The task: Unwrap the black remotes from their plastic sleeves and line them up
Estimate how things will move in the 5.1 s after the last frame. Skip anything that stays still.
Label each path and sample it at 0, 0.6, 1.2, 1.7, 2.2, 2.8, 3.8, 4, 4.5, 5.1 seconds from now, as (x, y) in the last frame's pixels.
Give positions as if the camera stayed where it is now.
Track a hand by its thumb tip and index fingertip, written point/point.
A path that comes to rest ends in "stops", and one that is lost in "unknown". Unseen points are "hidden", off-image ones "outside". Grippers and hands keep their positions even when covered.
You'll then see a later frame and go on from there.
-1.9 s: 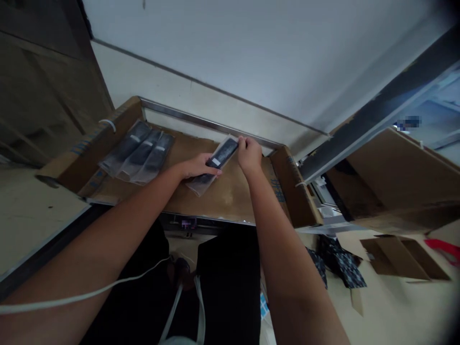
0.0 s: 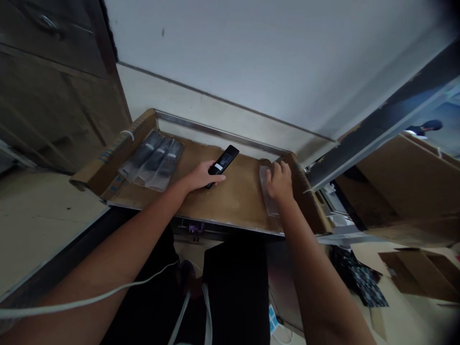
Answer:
black remote: (221, 165) (221, 165) (221, 165) (221, 165) (220, 164) (221, 165) (260, 177) (260, 177) (265, 178) (267, 185)
translucent plastic sleeve: (269, 189) (270, 188) (270, 189) (271, 188) (272, 182) (283, 192) stops
left hand: (226, 179)/(220, 175) (226, 179)/(221, 175) (226, 179)/(221, 175) (226, 177)/(220, 175) (225, 175)/(219, 173) (224, 167)/(221, 170) (222, 172)/(222, 176) (221, 172)/(222, 176) (222, 171)/(221, 174) (177, 161)/(170, 151)
right hand: (268, 173)/(273, 165) (251, 172)/(258, 165) (253, 170)/(260, 164) (253, 180)/(260, 173) (259, 185)/(266, 179) (238, 178)/(239, 173) (258, 182)/(262, 176) (259, 182)/(262, 178) (262, 182)/(263, 178) (252, 184)/(252, 186)

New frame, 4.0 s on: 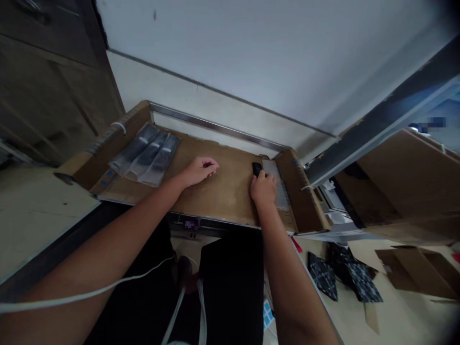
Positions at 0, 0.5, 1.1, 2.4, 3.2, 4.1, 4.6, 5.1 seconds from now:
black remote: (258, 172) (263, 174) (268, 185) stops
black remote: (165, 151) (165, 151) (168, 150) (226, 180) (215, 164) (206, 165) (208, 166) (210, 167)
translucent plastic sleeve: (161, 160) (161, 160) (164, 159) (217, 186) (213, 171) (299, 152) (250, 200) (250, 200)
left hand: (217, 167)/(218, 171) (218, 166)/(217, 169) (171, 155)/(165, 145) (224, 192)/(226, 179) (220, 182)/(216, 165) (218, 171)/(210, 172) stops
right hand: (256, 177)/(260, 174) (260, 178)/(260, 174) (249, 180)/(249, 182) (249, 163)/(243, 172) (236, 138)/(236, 145) (349, 106)/(332, 110) (256, 156)/(257, 152) (242, 170)/(248, 158)

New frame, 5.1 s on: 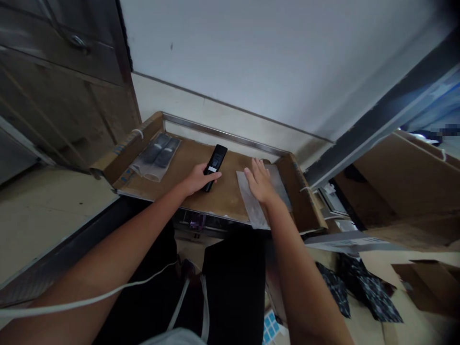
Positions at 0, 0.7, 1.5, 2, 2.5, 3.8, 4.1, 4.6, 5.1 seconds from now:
black remote: (213, 168) (212, 169) (213, 168) (213, 167) (213, 168) (253, 176) (253, 178) (254, 176) (257, 180)
translucent plastic sleeve: (251, 199) (251, 199) (275, 186) stops
left hand: (222, 174)/(215, 175) (221, 174)/(215, 175) (221, 174)/(215, 175) (221, 174)/(215, 175) (218, 167)/(216, 171) (219, 174)/(218, 174) (218, 173)/(218, 174) (218, 173)/(217, 173) (183, 156)/(184, 150)
right hand: (243, 171)/(248, 161) (266, 222)/(254, 236) (280, 203)/(277, 209) (288, 196)/(284, 201) (252, 210)/(252, 208) (252, 190)/(252, 182) (249, 190)/(246, 184) (250, 187)/(247, 180) (238, 178)/(240, 173)

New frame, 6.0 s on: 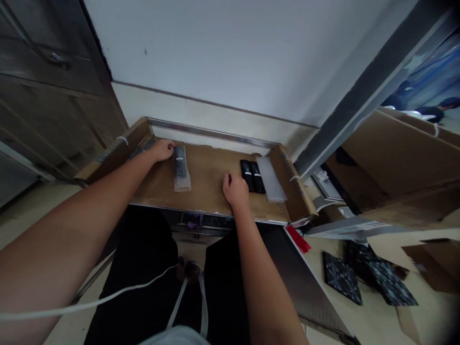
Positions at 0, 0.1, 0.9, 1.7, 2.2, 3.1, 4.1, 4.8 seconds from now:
black remote: (180, 161) (180, 161) (196, 157) (214, 167) (221, 163) (203, 167) (200, 168) (219, 168)
translucent plastic sleeve: (181, 169) (181, 169) (195, 163) (231, 144) (236, 136) (188, 138) (180, 135) (173, 118)
left hand: (170, 152)/(175, 150) (171, 153)/(174, 150) (195, 132)/(198, 131) (229, 118)/(231, 115) (249, 107)/(240, 116) (198, 102)/(178, 112) (184, 100)/(170, 111) (140, 70)/(140, 96)
right hand: (227, 176)/(226, 178) (227, 176)/(226, 178) (221, 175)/(223, 176) (201, 172)/(207, 169) (211, 172)/(214, 169) (203, 181)/(207, 175) (200, 180)/(204, 176) (216, 176)/(223, 164)

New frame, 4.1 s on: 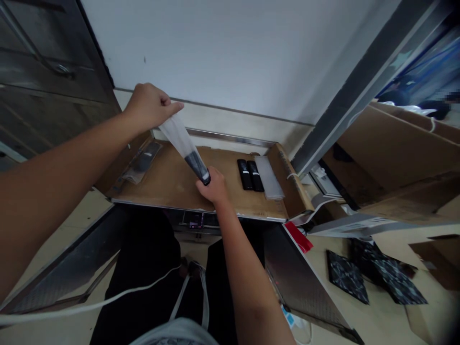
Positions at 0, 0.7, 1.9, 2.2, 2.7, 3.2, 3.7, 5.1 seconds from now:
black remote: (199, 168) (217, 168) (232, 168) (230, 167) (230, 167) (226, 172) stops
translucent plastic sleeve: (178, 136) (171, 121) (202, 167) (202, 168) (203, 167) (203, 172) (204, 175) (202, 176)
left hand: (181, 103)/(168, 114) (139, 77)/(140, 102) (170, 151)/(170, 164) (171, 151)/(170, 165) (171, 152)/(169, 165) (179, 154)/(176, 167) (180, 156)/(180, 165) (177, 154)/(178, 162)
right hand: (199, 179)/(203, 175) (215, 176)/(221, 163) (230, 175)/(228, 170) (231, 177)/(229, 171) (231, 176)/(229, 171) (232, 170)/(235, 167) (233, 174)/(233, 174) (230, 175)/(232, 189)

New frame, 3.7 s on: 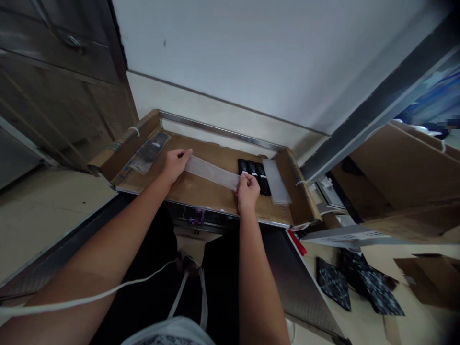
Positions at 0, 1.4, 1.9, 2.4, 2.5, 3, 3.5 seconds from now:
translucent plastic sleeve: (213, 172) (212, 173) (276, 179) stops
right hand: (243, 175)/(242, 175) (242, 176)/(241, 190) (284, 193)/(277, 193) (286, 201)/(292, 199) (275, 202)/(283, 199) (250, 191)/(256, 182) (224, 176)/(228, 164)

